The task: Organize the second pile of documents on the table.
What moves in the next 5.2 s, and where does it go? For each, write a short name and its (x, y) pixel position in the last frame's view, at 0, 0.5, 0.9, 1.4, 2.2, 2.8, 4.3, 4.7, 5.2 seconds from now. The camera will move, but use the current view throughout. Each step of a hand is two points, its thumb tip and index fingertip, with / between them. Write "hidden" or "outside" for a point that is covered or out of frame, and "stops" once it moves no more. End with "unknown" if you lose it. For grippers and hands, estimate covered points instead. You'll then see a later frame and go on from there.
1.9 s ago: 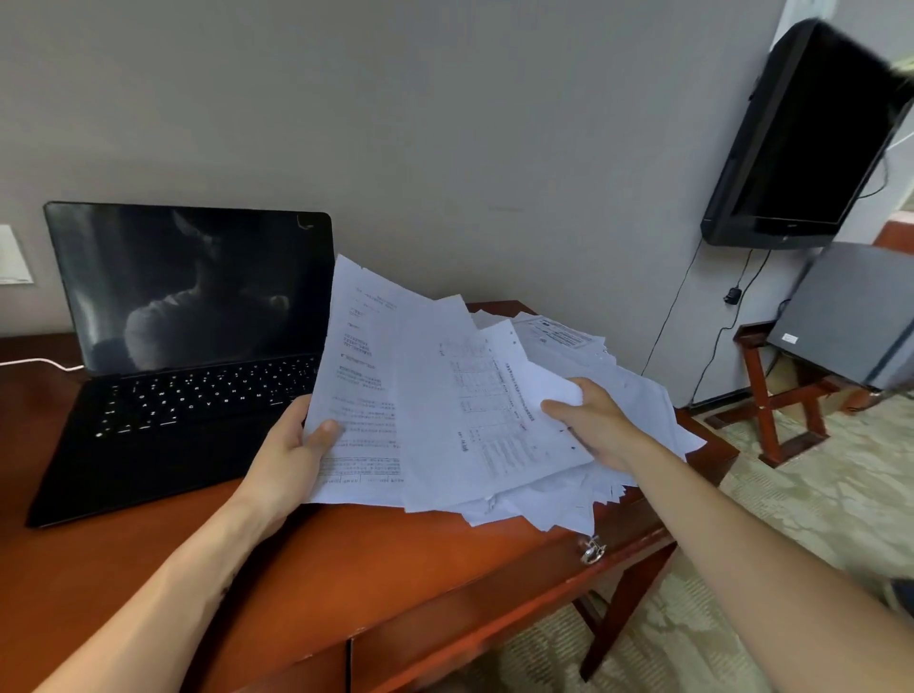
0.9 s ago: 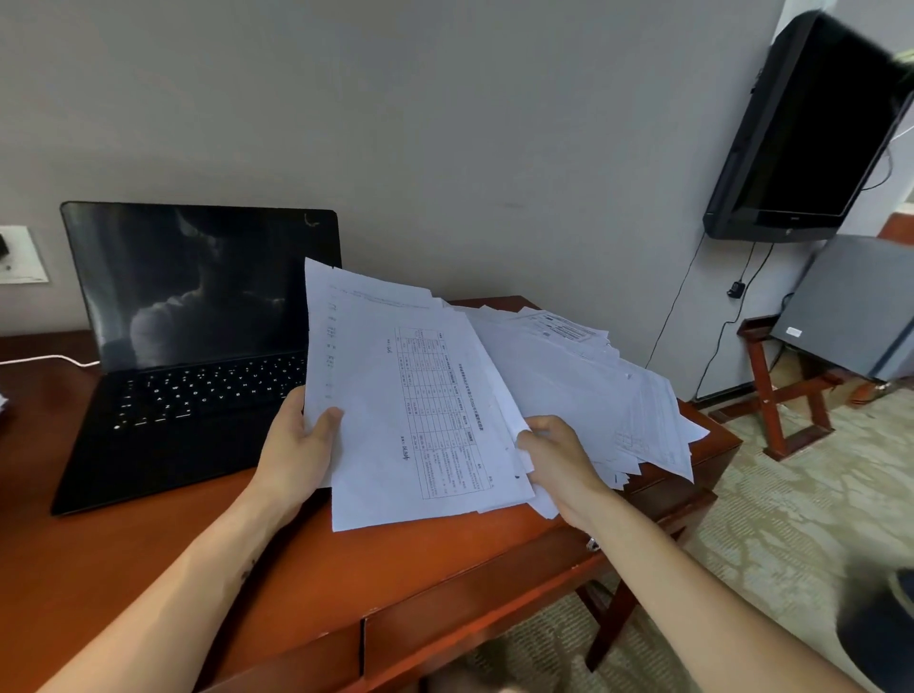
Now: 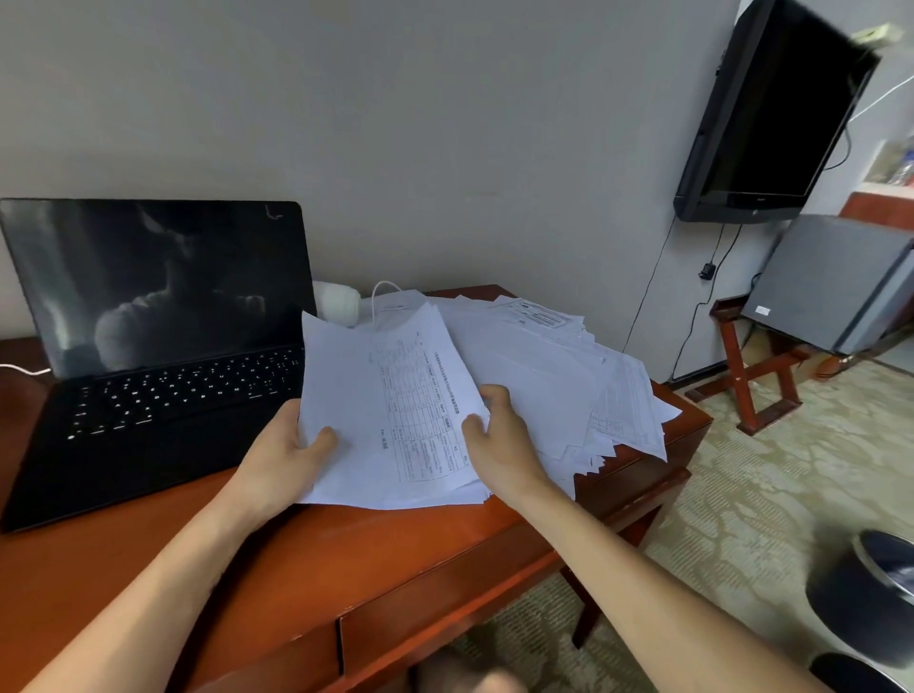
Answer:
gathered stack of white documents: (388, 412) (369, 388) (326, 364) (324, 359) (385, 424) (373, 400) (359, 384) (350, 379) (353, 379)
white sheet with printed form: (388, 412) (369, 388) (326, 364) (324, 359) hidden hidden hidden hidden hidden
blank white sheet: (521, 372) (521, 372) (495, 377) (530, 371) (381, 413) (371, 400) (362, 382) (350, 377) (347, 380)
white sheets with text showing along one edge: hidden hidden hidden hidden (510, 371) (510, 371) (512, 349) (576, 328) (542, 314)
left hand: (330, 425)/(329, 404) (297, 417)/(302, 375) (263, 404)/(261, 369) (259, 404)/(257, 367) (304, 399)/(326, 405) (305, 431)/(313, 384) (293, 425)/(295, 377) stops
right hand: (476, 413)/(470, 394) (519, 449)/(529, 404) (532, 435)/(528, 413) (570, 406)/(560, 398) (507, 455)/(456, 438) (515, 437)/(517, 398) (553, 390)/(553, 366) (616, 382)/(614, 361) (579, 374)/(582, 351)

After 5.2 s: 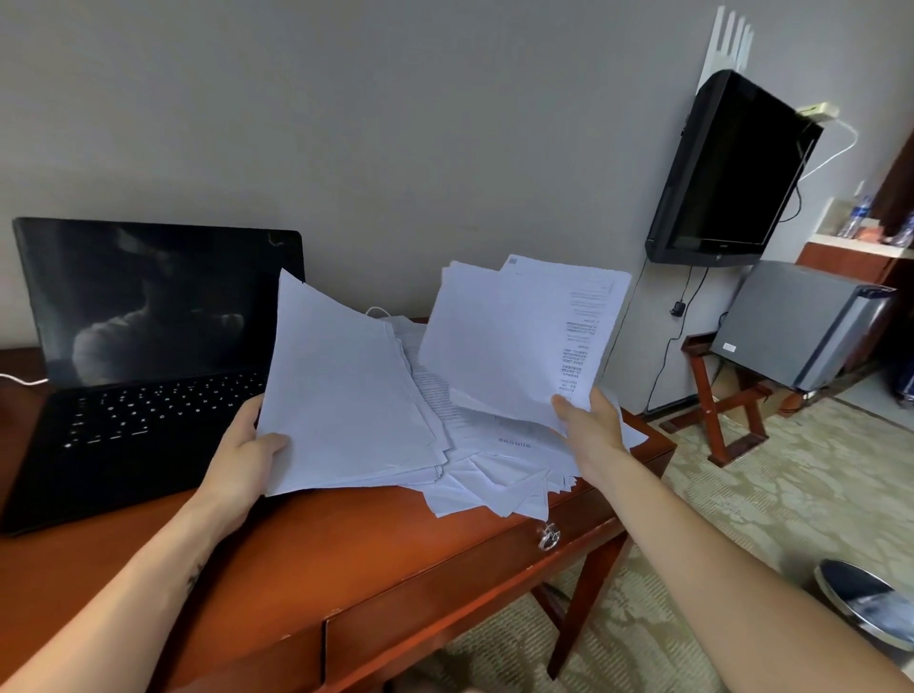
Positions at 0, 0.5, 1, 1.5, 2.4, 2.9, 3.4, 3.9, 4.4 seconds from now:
gathered stack of white documents: (346, 397) (363, 403) (365, 426) (358, 403) (318, 364) (330, 377) (305, 392) (321, 325) (310, 374)
white sheets with text showing along one edge: (521, 343) (395, 393) (369, 419) (361, 396) (319, 371) (324, 385) (299, 391) (321, 328) (305, 387)
left hand: (281, 442)/(288, 398) (299, 434)/(307, 398) (305, 439)/(315, 426) (289, 452)/(302, 397) (231, 399)/(221, 371) (226, 377)/(216, 346) (216, 353)/(209, 350) (228, 340)/(207, 321) (213, 331)/(193, 323)
right hand: (554, 399)/(557, 378) (466, 422)/(475, 391) (459, 419)/(445, 429) (454, 435)/(454, 407) (415, 432)/(417, 408) (426, 383)/(439, 355) (398, 360)/(396, 364) (413, 353)/(407, 346) (401, 363)/(417, 353)

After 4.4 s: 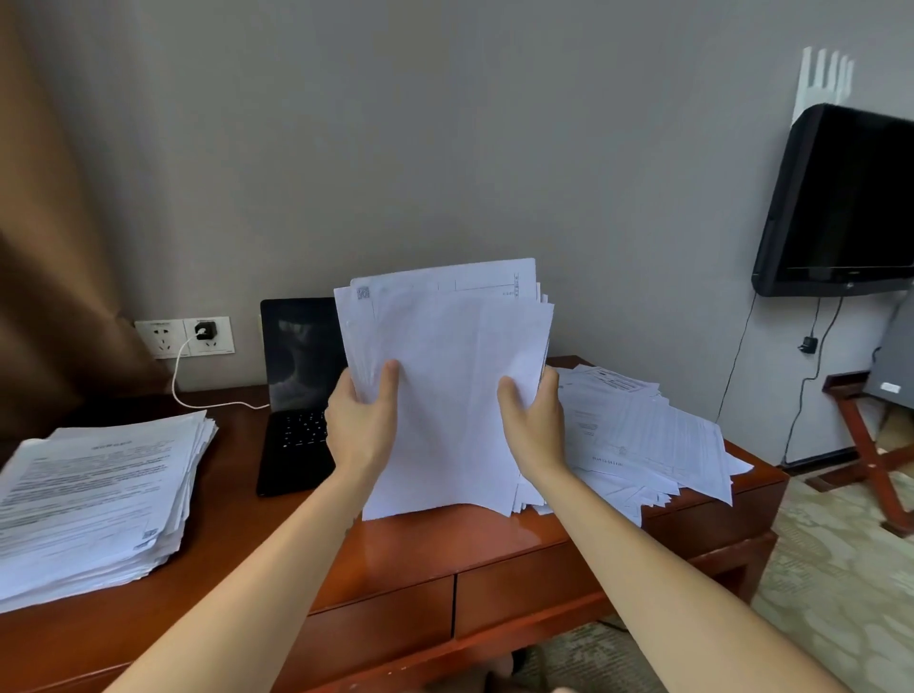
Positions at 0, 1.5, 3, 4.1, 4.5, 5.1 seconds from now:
gathered stack of white documents: (446, 389) (438, 404) (509, 422) (511, 444) stops
white sheets with text showing along one edge: (446, 393) (438, 408) (509, 422) hidden hidden hidden
white sheet with large ruled table: (674, 446) (674, 446) (657, 433) (516, 434) stops
white sheets with title and bold text: hidden hidden (594, 417) (594, 417) (602, 416) (614, 418)
left hand: (392, 359)/(378, 356) (393, 400)/(377, 386) (472, 419)/(476, 409) (471, 434)/(466, 425) stops
right hand: (506, 382)/(518, 375) (494, 405)/(498, 396) (633, 455)/(641, 445) (612, 440)/(648, 445) (605, 441)/(657, 429) (643, 441)/(654, 435)

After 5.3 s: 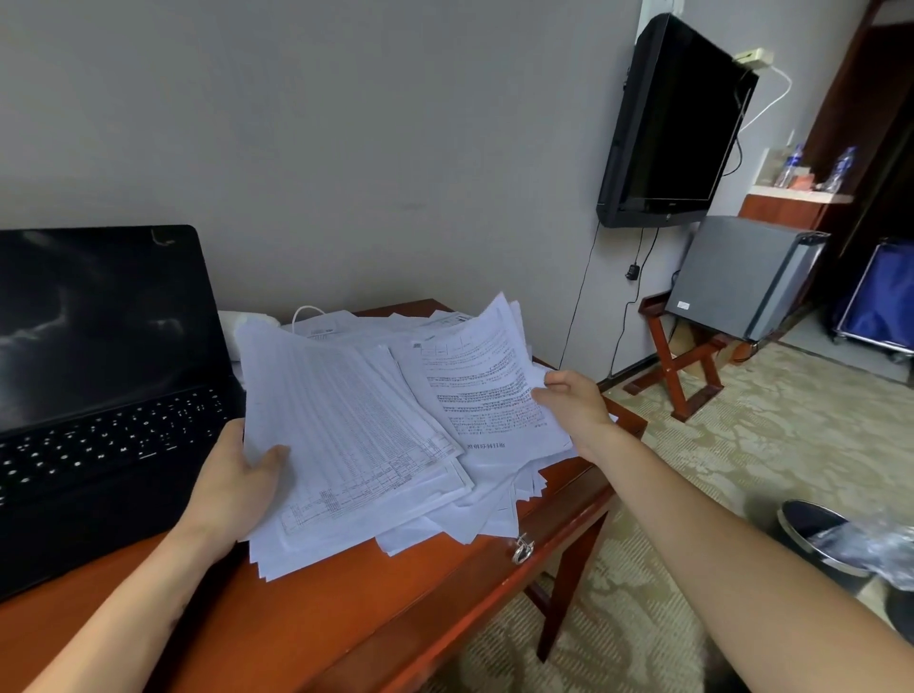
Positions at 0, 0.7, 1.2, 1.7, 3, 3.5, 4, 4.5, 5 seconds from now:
gathered stack of white documents: (347, 440) (343, 435) (322, 448) (351, 455) (346, 468) (353, 461) (292, 406) (264, 431) (263, 431)
white sheet with large ruled table: (350, 429) (345, 424) (293, 443) hidden hidden hidden hidden hidden hidden
white sheets with title and bold text: (478, 393) (524, 346) (410, 422) (366, 460) (337, 460) (355, 438) (290, 384) (260, 409) (256, 409)
left hand: (281, 439)/(272, 424) (275, 439)/(273, 419) (278, 433)/(280, 419) (286, 439)/(282, 421) (288, 458)/(304, 420) (303, 447)/(284, 430) (227, 419)/(214, 376) (200, 450)/(182, 409) (195, 449)/(180, 407)
right hand: (530, 393)/(539, 383) (564, 393)/(566, 370) (473, 421)/(466, 410) (447, 416)/(472, 394) (440, 417)/(419, 439) (433, 436)/(450, 451) (456, 417)/(522, 407) (457, 421)/(500, 400) (409, 421)/(431, 446)

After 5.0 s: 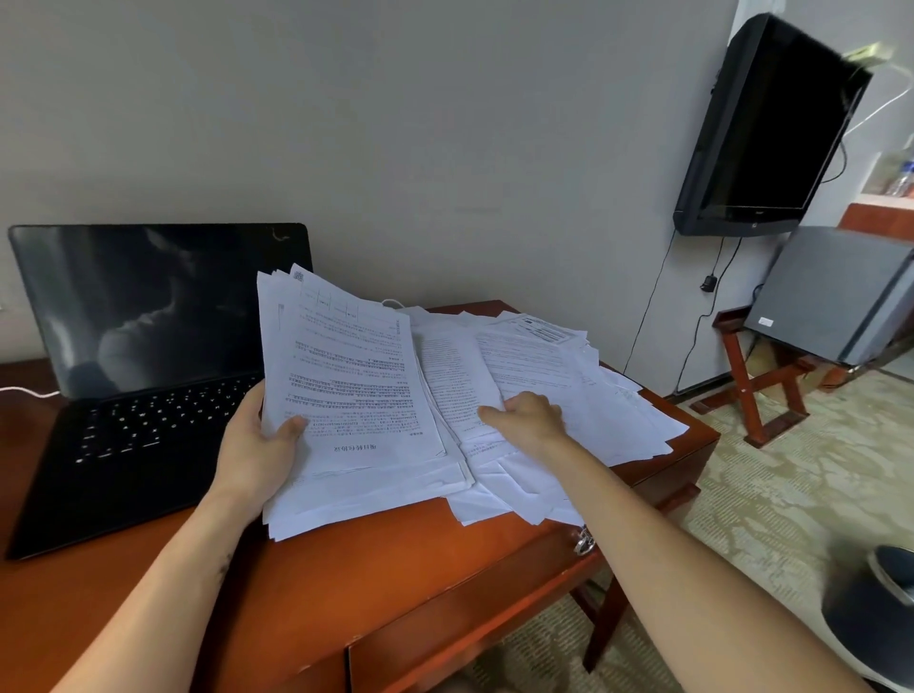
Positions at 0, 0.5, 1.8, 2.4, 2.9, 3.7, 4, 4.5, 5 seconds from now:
gathered stack of white documents: (357, 404) (356, 404) (398, 431) (375, 419) (373, 418) (346, 383) (345, 390) (344, 397) (348, 399)
white sheet of dense text: (460, 383) (476, 345) (397, 413) (377, 400) (373, 402) hidden hidden hidden hidden
white sheet of dense text: (536, 369) (536, 369) (536, 369) (531, 388) (519, 372) (345, 362) (344, 372) stops
left hand: (303, 414)/(293, 377) (301, 413)/(289, 379) (345, 425)/(339, 387) (324, 418)/(310, 376) (319, 414)/(307, 376) (289, 399)/(263, 359) (294, 404)/(273, 365) (294, 408)/(275, 370) (299, 407)/(280, 369)
right hand: (482, 409)/(501, 434) (545, 396)/(534, 379) (551, 404)/(546, 410) (535, 419)/(588, 398) (560, 405)/(563, 378) (534, 396)/(534, 392) (483, 397)/(538, 390) (477, 411)/(539, 382) (487, 395)/(526, 381)

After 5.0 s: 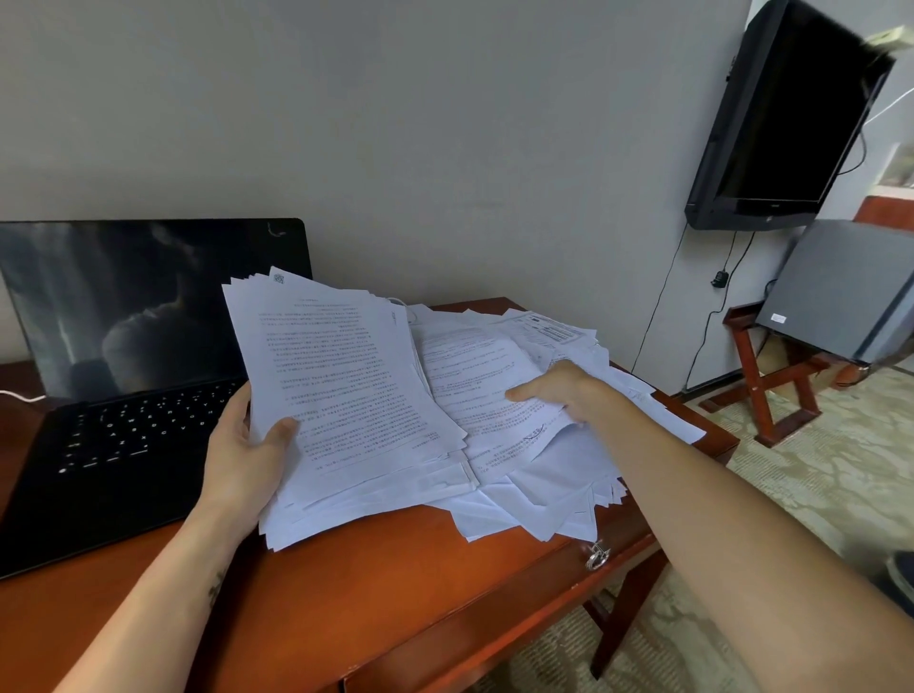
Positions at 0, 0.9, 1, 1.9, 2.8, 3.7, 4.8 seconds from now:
gathered stack of white documents: (347, 404) (353, 408) (359, 409) (408, 447) (401, 381) (333, 379) (331, 395)
white sheets with spaced paragraphs: (493, 397) (586, 355) (572, 358) (426, 410) (408, 385) (341, 380) (328, 414)
left hand: (295, 414)/(275, 374) (298, 417)/(281, 377) (303, 417)/(288, 378) (335, 443)/(342, 426) (317, 436)/(306, 394) (251, 390)/(186, 343) (229, 368)/(192, 341)
right hand: (495, 400)/(535, 384) (608, 400)/(623, 380) (601, 399)/(617, 379) (496, 410)/(485, 380) (467, 377)/(478, 358) (431, 365)/(443, 353) (436, 397)/(445, 356)

